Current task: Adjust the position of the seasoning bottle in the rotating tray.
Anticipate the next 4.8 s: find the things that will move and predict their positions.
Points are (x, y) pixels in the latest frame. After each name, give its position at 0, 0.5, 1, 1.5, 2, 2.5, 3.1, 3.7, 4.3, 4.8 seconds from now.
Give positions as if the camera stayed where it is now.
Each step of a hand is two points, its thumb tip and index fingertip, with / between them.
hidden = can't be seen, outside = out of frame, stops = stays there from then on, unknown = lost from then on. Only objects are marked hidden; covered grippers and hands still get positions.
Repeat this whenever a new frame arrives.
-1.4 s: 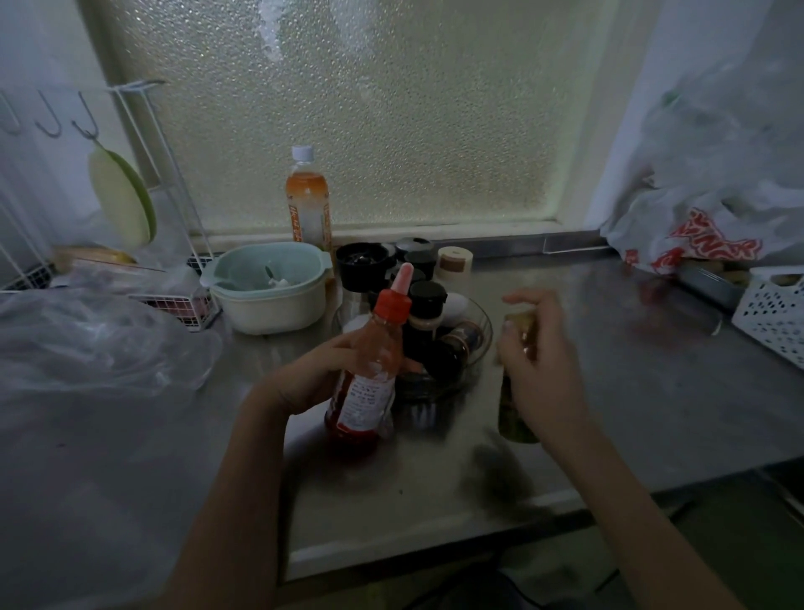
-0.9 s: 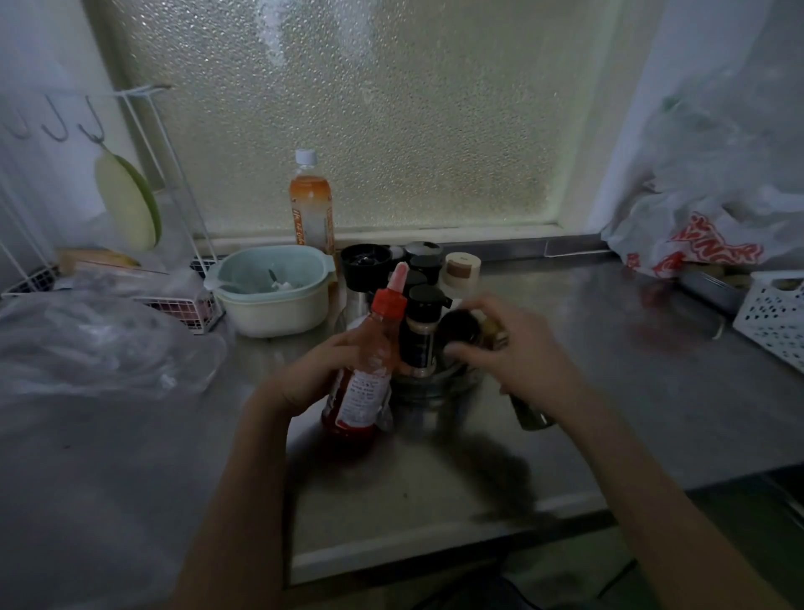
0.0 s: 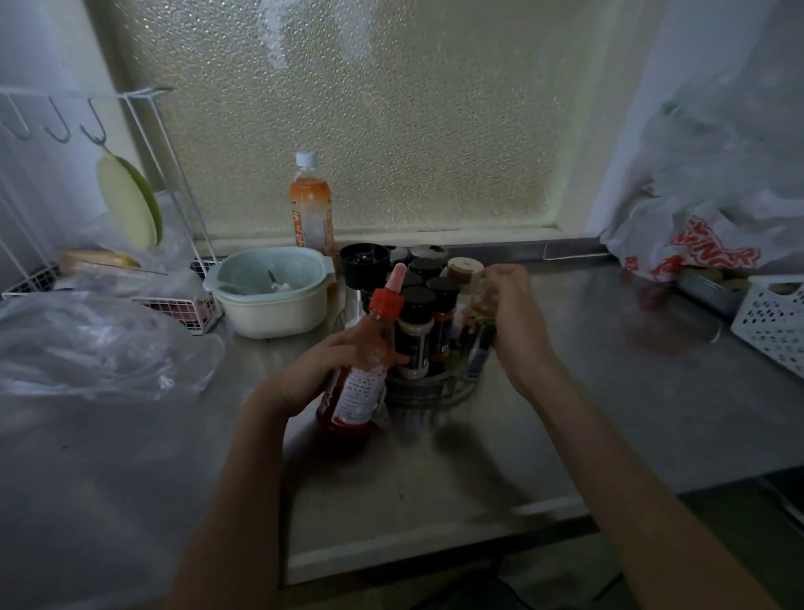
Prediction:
red-capped chili sauce squeeze bottle: (362, 365) (369, 351) (428, 357) (556, 257) (486, 304) (480, 290) stops
small gold-capped bottle: (477, 333) (461, 335) (462, 339) (462, 342) (450, 342) (471, 346) (470, 348) (452, 340) (449, 336) (447, 332)
black-capped pale spice jar: (413, 331) (413, 331) (413, 331) (413, 331) (428, 350) (438, 353) (438, 353) (417, 368) (410, 331) (411, 332)
black-capped pale spice jar: hidden (389, 303) (389, 303) (387, 333) (386, 357) (391, 357) (366, 336) (384, 319) (377, 323) (375, 323)
left hand: (373, 364)/(399, 335) (377, 351)/(389, 336) (445, 371)/(450, 340) (505, 315)/(473, 292) (474, 335)/(469, 317) (442, 245)/(431, 265) (380, 361)/(353, 298) (395, 345)/(364, 322) (388, 347)/(366, 339) (397, 356)/(373, 367)
right hand: (487, 275)/(481, 275) (444, 315)/(479, 272) (412, 333)/(428, 310) (566, 210)/(581, 216) (467, 276)/(474, 255) (502, 303)/(501, 288) (454, 344)/(477, 316) (440, 364)/(454, 341) (394, 328)/(420, 276) (425, 354)/(458, 341)

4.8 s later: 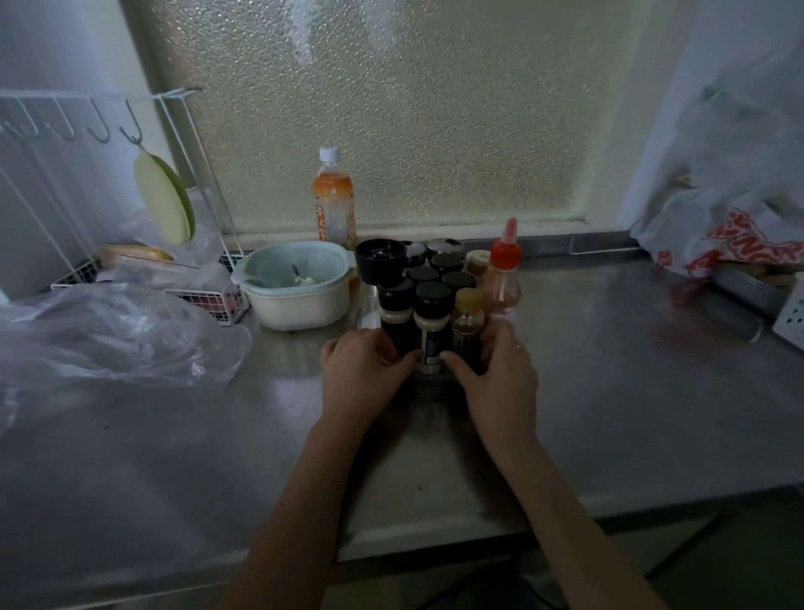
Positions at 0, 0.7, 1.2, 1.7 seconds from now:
red-capped chili sauce squeeze bottle: (500, 289) (500, 289) (475, 251) (461, 237)
small gold-capped bottle: (467, 327) (476, 324) (459, 281) (446, 265)
clear round rotating tray: (431, 369) (434, 365) (425, 320) (416, 302)
black-capped pale spice jar: (431, 326) (439, 324) (431, 279) (421, 264)
black-capped reddish spice jar: (456, 289) (461, 286) (445, 248) (433, 234)
black-capped pale spice jar: (396, 317) (404, 317) (400, 276) (391, 261)
black-topped clear grinder: (378, 277) (378, 280) (376, 248) (370, 234)
beige-capped seasoning jar: (477, 263) (476, 260) (452, 231) (440, 219)
gray-lidded seasoning jar: (445, 248) (437, 247) (420, 221) (410, 210)
black-capped spice jar: (423, 275) (426, 276) (414, 242) (405, 230)
black-capped spice jar: (447, 263) (444, 261) (429, 232) (419, 219)
left hand: (417, 349)/(393, 360) (439, 370)/(415, 379) (435, 319)/(413, 328) (424, 304)/(409, 308)
right hand: (445, 348)/(479, 336) (447, 374)/(475, 374) (440, 320)/(462, 319) (430, 303)/(448, 302)

